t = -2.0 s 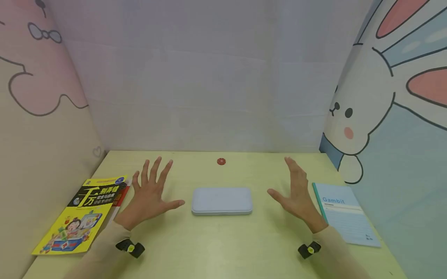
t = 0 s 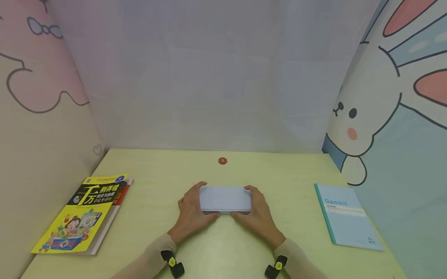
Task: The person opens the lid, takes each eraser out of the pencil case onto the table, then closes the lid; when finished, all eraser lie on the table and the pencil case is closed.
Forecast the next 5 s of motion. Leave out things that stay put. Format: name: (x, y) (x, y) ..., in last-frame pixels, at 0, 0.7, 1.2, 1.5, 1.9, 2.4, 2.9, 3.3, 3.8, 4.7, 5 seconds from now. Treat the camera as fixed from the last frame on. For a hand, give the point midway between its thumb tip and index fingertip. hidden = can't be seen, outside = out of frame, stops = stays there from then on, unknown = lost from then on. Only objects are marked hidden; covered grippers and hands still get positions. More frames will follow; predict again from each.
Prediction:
pale blue pencil case: (226, 200) (224, 200) (223, 199) (224, 196) (224, 191) stops
rose pink eraser: hidden hidden hidden (245, 199) (245, 199) (245, 199) (245, 199) (245, 199) (245, 198) (250, 190) (260, 184)
left hand: (211, 198) (205, 196) (203, 194) (202, 193) (203, 193) (206, 195) (209, 198) stops
right hand: (238, 200) (242, 199) (245, 187) (246, 176) (248, 169) (248, 172) (249, 175) (248, 185) (244, 199) (249, 189) (256, 182)

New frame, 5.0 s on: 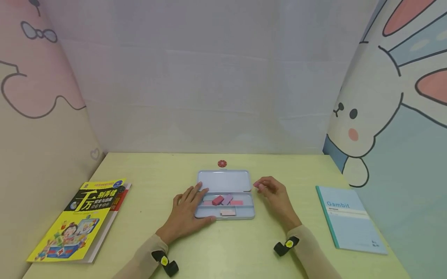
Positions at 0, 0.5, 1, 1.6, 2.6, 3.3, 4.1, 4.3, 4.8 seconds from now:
dark pink eraser: (218, 201) (218, 201) (218, 201) (218, 201) (218, 201) (217, 201) (218, 197) (221, 187) (238, 175)
right hand: (256, 185) (260, 184) (260, 182) (260, 182) (225, 191) (216, 200) (216, 196) (219, 190) (235, 176)

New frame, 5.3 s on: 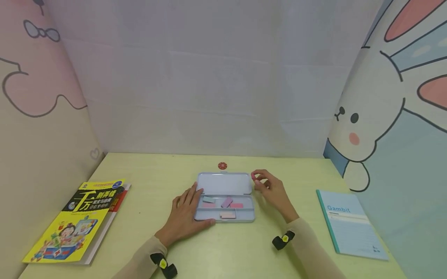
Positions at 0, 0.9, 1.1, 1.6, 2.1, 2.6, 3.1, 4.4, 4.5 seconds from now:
dark pink eraser: (254, 177) (276, 186) (276, 187) (276, 188) (275, 188) (276, 188) hidden (276, 188) (276, 188)
right hand: (252, 178) (274, 185) (274, 187) (273, 188) (273, 188) (274, 186) (267, 183) (242, 202) (241, 204)

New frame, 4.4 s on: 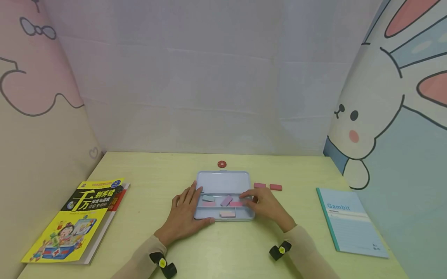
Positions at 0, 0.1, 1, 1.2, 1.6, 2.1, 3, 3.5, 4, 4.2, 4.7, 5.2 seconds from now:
bright pink eraser: (236, 204) (236, 204) (236, 204) (236, 203) (236, 203) (239, 202) (251, 194) (261, 196) stops
right hand: (242, 201) (241, 202) (238, 202) (236, 202) (235, 202) (236, 204) (250, 193) (259, 194) stops

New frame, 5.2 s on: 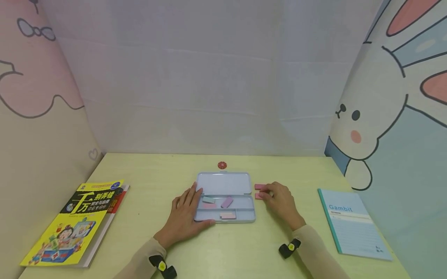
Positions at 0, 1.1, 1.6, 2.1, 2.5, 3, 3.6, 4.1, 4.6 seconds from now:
purple eraser: (227, 202) (227, 202) (227, 202) (227, 203) (227, 202) (230, 204) (246, 193) (261, 193) (275, 196)
right hand: (260, 194) (238, 199) (228, 202) (225, 202) (226, 203) (230, 204) (246, 192) (260, 192) (277, 191)

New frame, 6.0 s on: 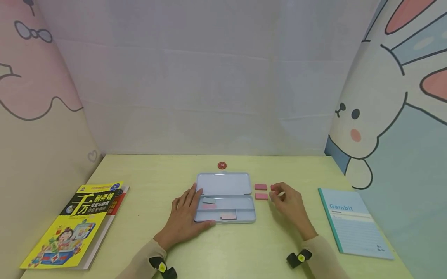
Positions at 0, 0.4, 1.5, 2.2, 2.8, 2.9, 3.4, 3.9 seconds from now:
pale pink eraser: (228, 215) (228, 215) (227, 215) (227, 215) (242, 205) (247, 204) (262, 203) (262, 203)
right hand: (270, 192) (250, 201) (230, 219) (231, 216) (245, 204) (249, 203) (263, 200) (263, 201)

